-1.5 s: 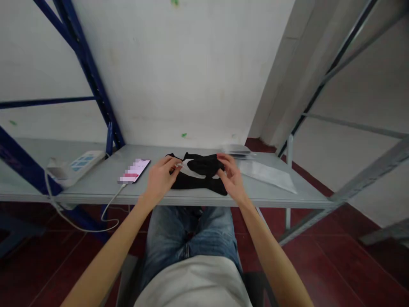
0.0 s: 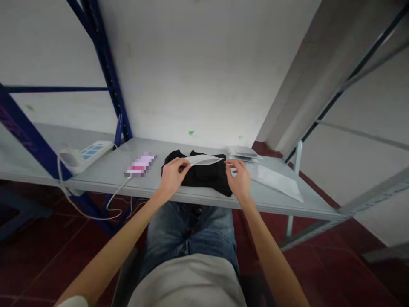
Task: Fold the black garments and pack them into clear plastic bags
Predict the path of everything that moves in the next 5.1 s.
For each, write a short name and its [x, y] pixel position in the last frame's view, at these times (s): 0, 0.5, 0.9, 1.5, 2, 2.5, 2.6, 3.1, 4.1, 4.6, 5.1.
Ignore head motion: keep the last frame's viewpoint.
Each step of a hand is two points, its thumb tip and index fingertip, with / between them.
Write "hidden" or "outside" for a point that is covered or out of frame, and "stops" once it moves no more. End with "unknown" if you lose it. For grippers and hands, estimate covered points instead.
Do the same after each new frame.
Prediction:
clear plastic bag: [203, 159] [209, 165] [215, 161] [261, 157] [274, 178] [280, 179] stops
black socks: [208, 172] [208, 172] [208, 172] [208, 172] [212, 169] [202, 169] [202, 169] [197, 164] stops
left hand: [190, 166]/[191, 167] [202, 174]/[201, 177] [196, 165]/[195, 167] [206, 176]/[205, 167] [210, 172]/[210, 170] [183, 172]/[181, 161] [185, 174]/[184, 163] [175, 155]/[173, 152] [172, 165]/[176, 165] [176, 165]/[178, 161] unknown
right hand: [225, 168]/[221, 164] [212, 174]/[209, 175] [239, 165]/[237, 165] [256, 168]/[259, 158] [280, 183]/[278, 176] [239, 168]/[238, 165] [224, 168]/[226, 165] [221, 167]/[223, 166] [233, 172]/[231, 170] [233, 178]/[227, 177] [233, 172]/[229, 169]

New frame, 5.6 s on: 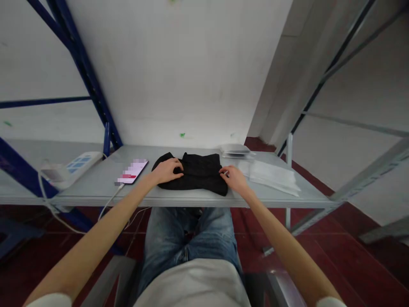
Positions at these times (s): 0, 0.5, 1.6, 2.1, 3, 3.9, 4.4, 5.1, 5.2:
clear plastic bag: [235, 148] [235, 148] [235, 148] [235, 148] [232, 148] [193, 170] [194, 174] [192, 171] [192, 171]
left hand: [182, 174]/[183, 173] [183, 147]/[184, 146] [189, 171]/[186, 162] [189, 170]/[186, 162] [207, 181]/[207, 171] [185, 175]/[183, 163] [189, 182]/[195, 175] [191, 174]/[195, 167] [192, 174]/[196, 169]
right hand: [222, 174]/[219, 173] [222, 149]/[221, 149] [196, 178]/[205, 167] [198, 177]/[206, 165] [243, 155]/[241, 148] [209, 173]/[201, 170] [200, 178]/[195, 177] [205, 171]/[204, 170] [203, 172]/[202, 171]

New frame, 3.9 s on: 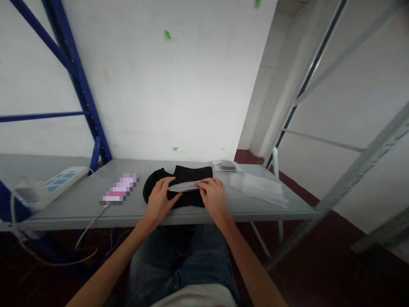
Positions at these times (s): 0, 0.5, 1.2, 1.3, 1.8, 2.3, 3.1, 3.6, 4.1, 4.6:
left hand: [178, 191]/[176, 179] [182, 198]/[188, 190] [184, 191]/[188, 183] [185, 190]/[189, 185] [188, 192]/[190, 186] [188, 191]/[189, 191] [167, 184]/[169, 182] [178, 190]/[179, 188] stops
right hand: [202, 188]/[195, 185] [193, 193]/[189, 193] [198, 187]/[197, 186] [196, 188]/[195, 187] [195, 189]/[192, 190] [196, 189]/[190, 189] [212, 179]/[210, 178] [197, 191]/[192, 192] [200, 193]/[193, 194] [197, 193]/[191, 180]

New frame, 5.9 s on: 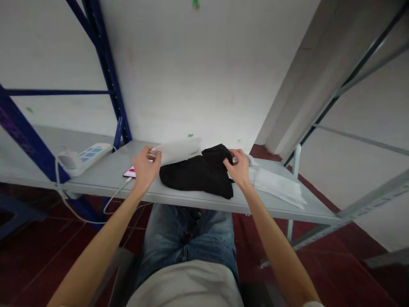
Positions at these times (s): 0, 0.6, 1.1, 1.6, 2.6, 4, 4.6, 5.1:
clear plastic bag: [178, 151] [207, 164] [219, 173] [210, 163] [270, 182] [275, 183] stops
black socks: [217, 157] [213, 174] [213, 174] [213, 174] [213, 174] [215, 171] [205, 172] [195, 171]
left hand: [160, 152]/[157, 152] [189, 166]/[190, 167] [201, 180]/[205, 178] [189, 167]/[190, 167] [159, 164]/[147, 151] [212, 181]/[214, 174] [188, 173]/[187, 163] [165, 154]/[157, 153]
right hand: [226, 157]/[225, 152] [235, 173]/[226, 170] [202, 179]/[200, 177] [239, 170]/[236, 163] [271, 186]/[272, 179] [224, 177]/[224, 175] stops

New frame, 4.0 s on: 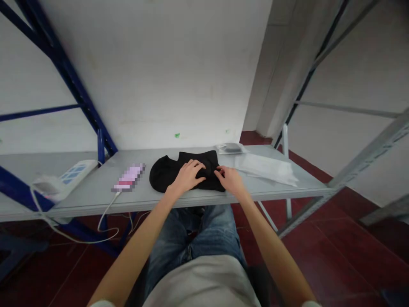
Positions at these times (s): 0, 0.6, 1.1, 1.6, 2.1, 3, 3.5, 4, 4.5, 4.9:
black socks: [203, 168] [192, 172] [183, 172] [184, 163] [188, 167] [187, 169] [186, 167] [187, 167] [189, 157] [186, 156]
left hand: [204, 178]/[205, 170] [178, 175]/[175, 164] [151, 160]/[143, 161] [155, 160]/[148, 151] [166, 167]/[165, 166] [160, 175]/[163, 168] [157, 155]/[157, 156] [177, 174]/[178, 171] [178, 145]/[179, 145] [188, 153]/[189, 150]
right hand: [215, 172]/[216, 169] [215, 169]/[216, 167] [214, 169]/[217, 167] [214, 161]/[215, 160] [213, 162]/[213, 161] [222, 172]/[217, 167] [217, 171]/[215, 167] [216, 166]/[215, 167] [218, 136]/[216, 138] [205, 149]/[204, 146]

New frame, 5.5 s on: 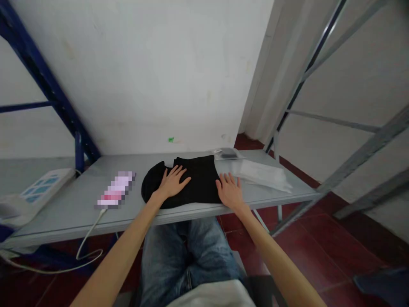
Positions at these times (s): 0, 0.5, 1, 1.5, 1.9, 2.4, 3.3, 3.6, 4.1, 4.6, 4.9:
clear bag containing black socks: [227, 153] [227, 153] [227, 153] [227, 153] [227, 153] [227, 153] [224, 157] [230, 143] [202, 180] stops
left hand: [189, 178]/[187, 170] [192, 183]/[189, 172] [189, 183]/[184, 172] [181, 182]/[172, 171] [182, 178]/[173, 168] [181, 178]/[173, 168] [180, 178]/[172, 168] [174, 173]/[173, 170] [181, 192]/[185, 191] [177, 196]/[183, 190] [184, 195]/[186, 193]
right hand: [217, 182]/[216, 176] [225, 179]/[222, 180] [203, 178]/[201, 169] [193, 185]/[199, 173] [192, 181]/[198, 170] [192, 180]/[197, 169] [219, 160]/[218, 159] [229, 139]/[228, 139] [185, 198]/[182, 193] [185, 198]/[182, 192] [186, 195]/[183, 193]

